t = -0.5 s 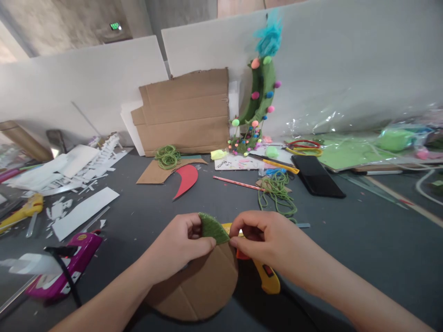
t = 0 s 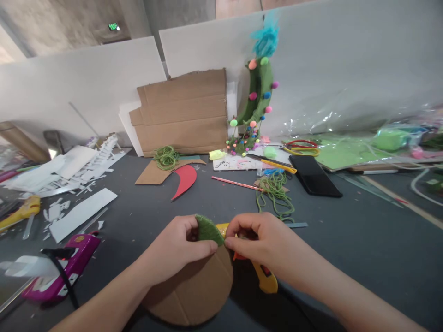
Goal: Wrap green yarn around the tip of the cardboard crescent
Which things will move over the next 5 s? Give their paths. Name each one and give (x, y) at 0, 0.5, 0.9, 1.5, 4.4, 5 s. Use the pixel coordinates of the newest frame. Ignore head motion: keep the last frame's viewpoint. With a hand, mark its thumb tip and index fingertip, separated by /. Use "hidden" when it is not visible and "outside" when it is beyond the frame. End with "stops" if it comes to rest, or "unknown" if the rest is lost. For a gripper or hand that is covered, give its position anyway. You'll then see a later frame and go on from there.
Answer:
cardboard crescent with green yarn tip: (201, 281) (198, 269) (183, 243) (167, 217) (183, 243) (166, 226)
yellow hot glue gun: (256, 265) (256, 265) (256, 265) (236, 237) (251, 229) (231, 239)
green yarn strand: (225, 241) (225, 235) (228, 214) (207, 209) (201, 205) (211, 207)
left hand: (217, 244)/(218, 243) (211, 235)/(212, 236) (195, 206)/(196, 206) (174, 184)/(173, 186) (187, 214)/(190, 216) (170, 195)/(170, 198)
right hand: (228, 239)/(229, 248) (229, 231)/(228, 236) (242, 213)/(254, 219) (242, 239)/(247, 244) (234, 230)/(234, 237) (226, 247)/(241, 272)

